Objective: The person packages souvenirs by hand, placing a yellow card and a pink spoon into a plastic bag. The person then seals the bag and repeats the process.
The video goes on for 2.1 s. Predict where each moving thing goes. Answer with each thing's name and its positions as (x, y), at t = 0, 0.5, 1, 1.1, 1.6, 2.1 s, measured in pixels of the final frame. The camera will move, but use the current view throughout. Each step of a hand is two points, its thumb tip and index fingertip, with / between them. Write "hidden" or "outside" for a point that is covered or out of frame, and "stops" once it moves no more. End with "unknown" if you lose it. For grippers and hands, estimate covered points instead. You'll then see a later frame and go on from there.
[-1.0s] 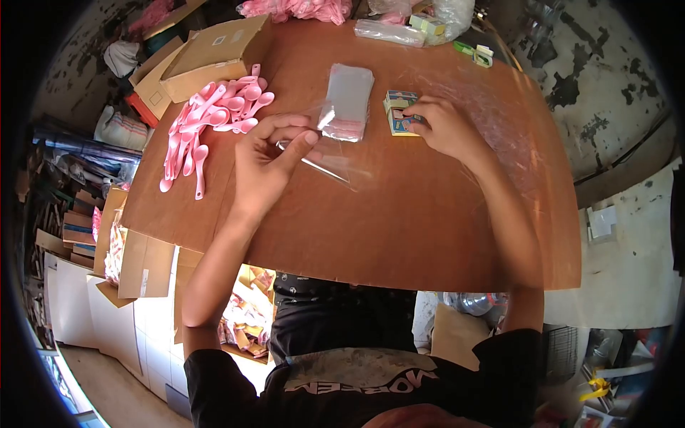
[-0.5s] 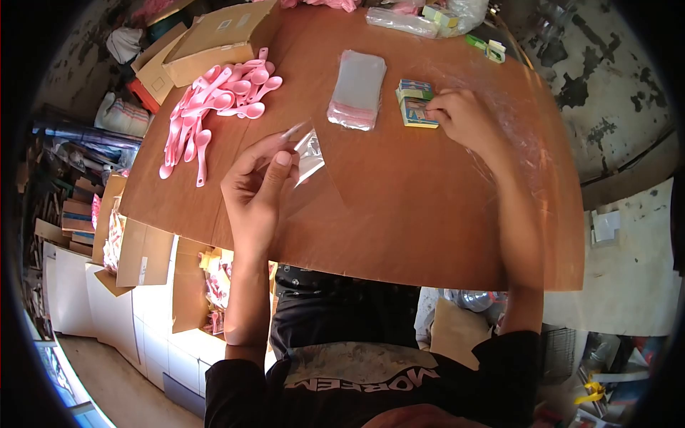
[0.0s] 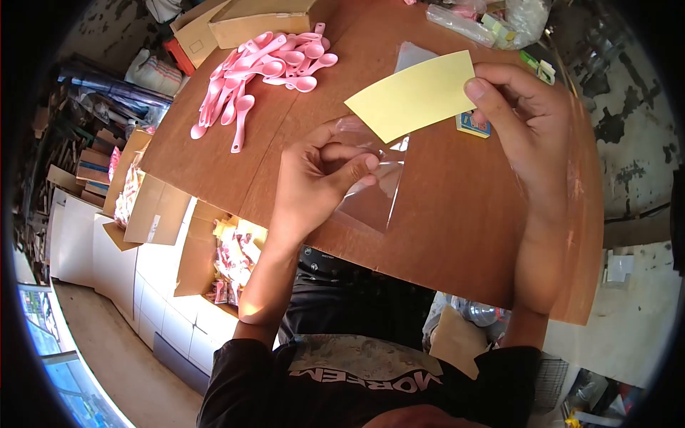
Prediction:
clear plastic bag: (371, 184) (373, 190) (377, 170) (376, 180) (399, 120) (281, 196)
yellow card with blue printed front: (412, 95) (392, 146) (374, 173) (374, 185) (388, 130) (244, 163)
left hand: (371, 156)/(363, 124) (384, 163)/(379, 121) (383, 158)/(379, 113) (386, 161)/(382, 112) (407, 189)/(378, 117) (244, 158)/(265, 134)
right hand: (472, 83)/(465, 79) (427, 125)/(422, 115) (402, 164)/(396, 148) (404, 170)/(393, 152) (422, 139)/(407, 126) (316, 206)/(304, 191)

